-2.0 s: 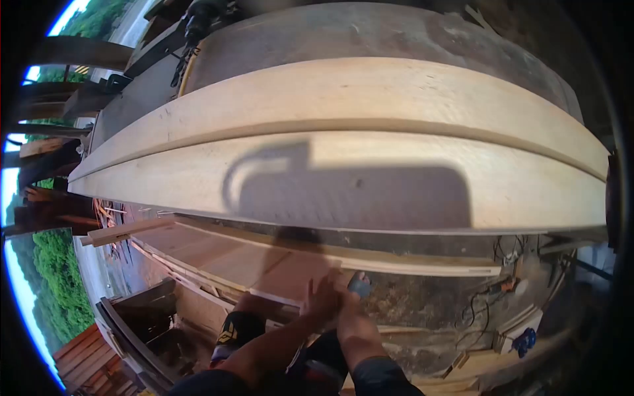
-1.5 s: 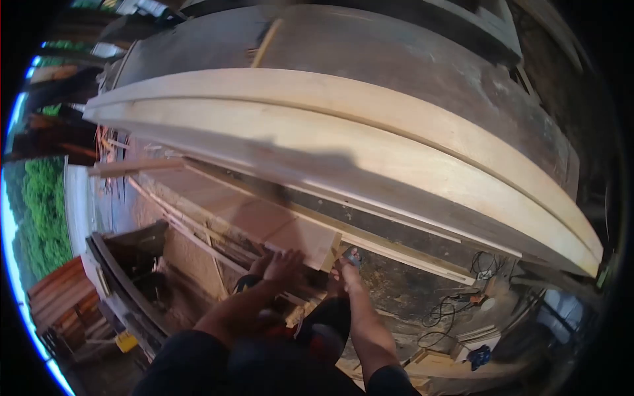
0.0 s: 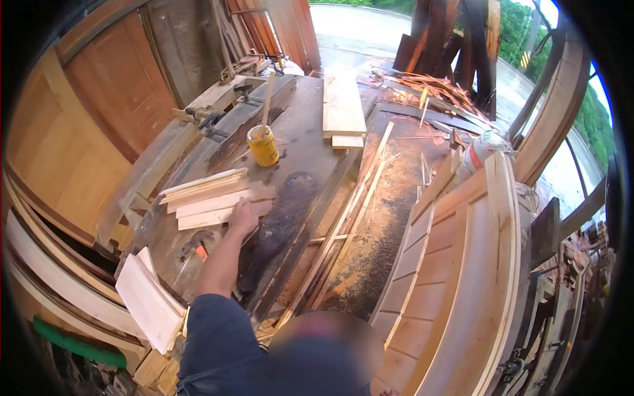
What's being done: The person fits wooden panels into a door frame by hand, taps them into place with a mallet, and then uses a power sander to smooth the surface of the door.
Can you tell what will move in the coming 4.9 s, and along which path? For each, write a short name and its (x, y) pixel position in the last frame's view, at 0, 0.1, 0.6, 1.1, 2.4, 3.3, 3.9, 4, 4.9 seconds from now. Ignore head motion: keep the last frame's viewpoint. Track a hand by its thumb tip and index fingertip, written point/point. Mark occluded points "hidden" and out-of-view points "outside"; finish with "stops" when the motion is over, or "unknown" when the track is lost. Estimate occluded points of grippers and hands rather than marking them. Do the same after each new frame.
wide pale wooden panel: (148, 303) (148, 303) (139, 296) hidden outside outside outside outside (347, 394)
left hand: (254, 213)/(250, 204) (256, 214)/(249, 205) (152, 285)/(144, 287) (158, 268)/(155, 266) outside/(371, 395) (359, 393)/(363, 387) outside/(362, 388) outside/(365, 390) outside/(368, 390)
right hand: (387, 368)/(381, 371) (384, 368)/(379, 371) (393, 367)/(390, 369) (347, 387)/(348, 384) outside outside outside outside outside

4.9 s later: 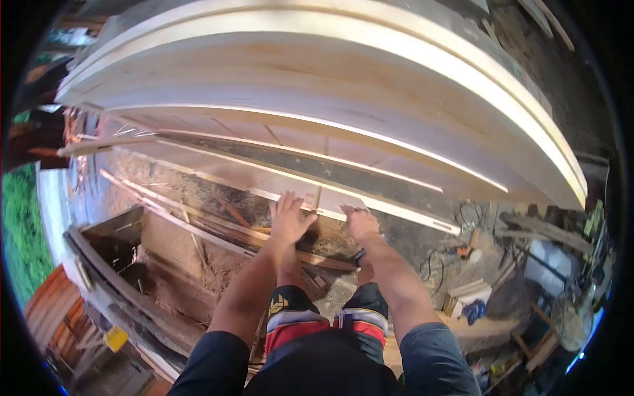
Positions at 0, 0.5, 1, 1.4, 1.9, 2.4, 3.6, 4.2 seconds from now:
wide pale wooden panel: (340, 204) (349, 218) (343, 217) (328, 228) (344, 225) (342, 199) stops
dark wooden club mallet: (147, 331) (147, 331) (146, 328) (135, 316) (400, 223) (354, 228) (406, 247) (388, 233)
left hand: (315, 216)/(303, 200) (166, 373)/(169, 373) (168, 354)/(167, 360) (174, 352)/(170, 347) (334, 295)/(330, 276) (320, 208)/(314, 200) (326, 204)/(315, 193) (323, 207)/(311, 194)
right hand: (349, 224)/(344, 206) (349, 267)/(354, 244) (368, 250)/(372, 234) (318, 294)/(316, 275) (357, 298)/(368, 272) (350, 280)/(365, 263) (397, 285)/(401, 279) (387, 242)/(382, 249)

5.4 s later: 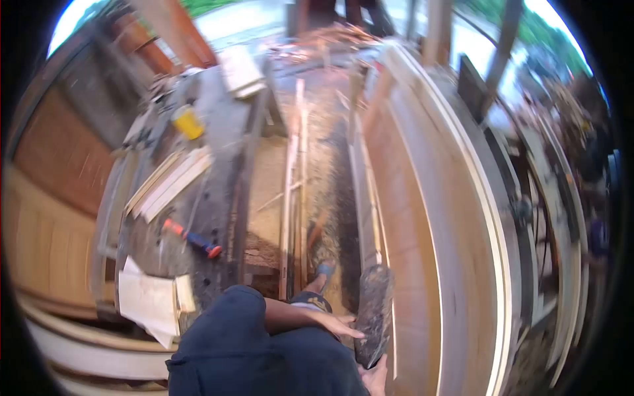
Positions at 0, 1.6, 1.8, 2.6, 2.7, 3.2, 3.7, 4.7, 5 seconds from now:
dark wooden club mallet: (373, 312) (173, 249) stops
narrow wooden slat: (178, 188) hidden (226, 168) (353, 367) (353, 359) (366, 350) (367, 348) (394, 342) (392, 335)

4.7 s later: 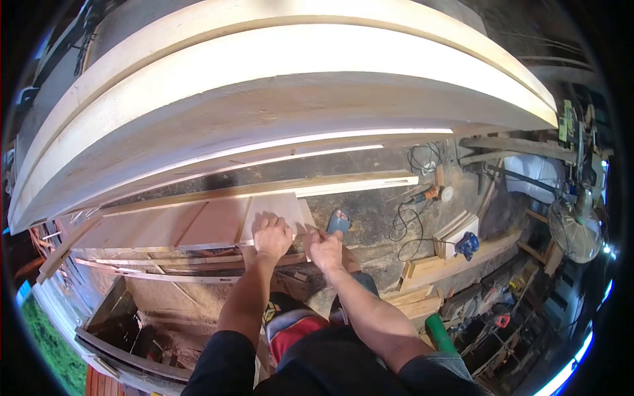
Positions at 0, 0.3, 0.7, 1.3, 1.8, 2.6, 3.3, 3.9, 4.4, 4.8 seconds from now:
wide pale wooden panel: outside outside outside outside outside outside (187, 387) (356, 263) (348, 232) (348, 229)
narrow wooden slat: (309, 222) (302, 207) (300, 209) hidden hidden hidden hidden (300, 206) stops
left hand: (286, 227)/(282, 225) (285, 227)/(282, 225) (288, 227)/(283, 226) (198, 367)/(192, 361) outside outside outside (297, 241)/(282, 224) (302, 225)/(293, 214) (301, 226)/(293, 216)
right hand: (315, 231)/(312, 228) (309, 212)/(308, 214) (309, 206)/(305, 210) (294, 212)/(303, 203) (270, 234)/(280, 219) (283, 259)/(285, 247) outside (379, 293)/(372, 277) (378, 261)/(366, 243) (385, 259)/(368, 238)

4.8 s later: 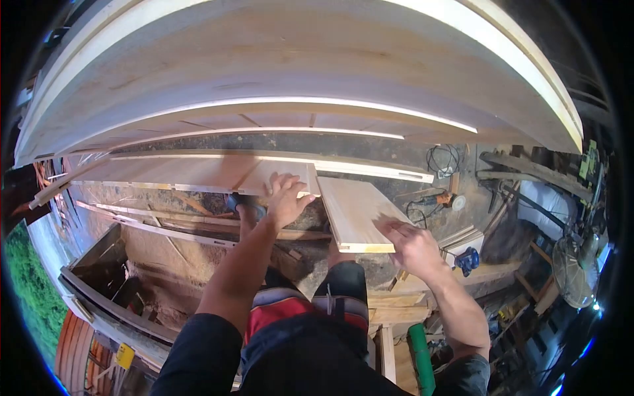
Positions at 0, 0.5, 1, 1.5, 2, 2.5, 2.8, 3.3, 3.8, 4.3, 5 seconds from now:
wide pale wooden panel: (361, 214) (350, 205) (340, 189) (339, 190) (341, 194) (341, 192) (349, 192) (339, 195) (338, 198) (350, 189) (350, 189)
dark wooden club mallet: hidden hidden hidden hidden hidden (215, 372) (212, 367) (215, 366) (215, 364) (220, 383) (450, 219)
left hand: (311, 202)/(305, 191) (311, 199)/(306, 191) (318, 213)/(303, 195) (319, 217)/(302, 198) (318, 248)/(301, 232) (214, 390)/(209, 393) (209, 385)/(215, 388) (210, 386)/(228, 388) (200, 377)/(225, 393) outside (326, 239)/(295, 213)
right hand: (394, 253)/(380, 226) (376, 233)/(367, 217) (355, 210)/(347, 193) (355, 212)/(350, 199) (357, 213)/(352, 205) (377, 236)/(381, 215) (380, 256)/(384, 238) (344, 259)/(349, 240) (325, 257)/(328, 239) (246, 379)/(237, 357) (416, 335)/(439, 309)

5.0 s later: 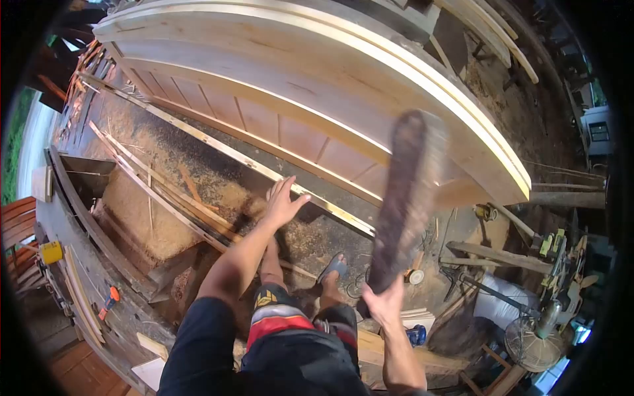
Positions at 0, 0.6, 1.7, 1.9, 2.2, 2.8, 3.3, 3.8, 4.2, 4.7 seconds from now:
dark wooden club mallet: (401, 208) (338, 222) (334, 215) (401, 268) (338, 212) (351, 234) (347, 239) (391, 265) (366, 234) (318, 198)
left hand: (309, 199)/(296, 176) (310, 199)/(302, 188) (309, 197)/(303, 183) (308, 196)/(302, 183) (310, 200)/(304, 187) (309, 197)/(302, 184) (308, 195)/(302, 181) (306, 197)/(302, 183) (301, 198)/(300, 190) (303, 193)/(296, 182)
right hand: (364, 283)/(386, 264) (322, 259)/(335, 253) (319, 265)/(332, 256) (325, 276)/(330, 272) (322, 260)/(339, 251) (335, 279)/(342, 274) (331, 263)/(338, 261) (366, 274)/(364, 278) (343, 273)/(355, 267) (307, 241)/(321, 236)

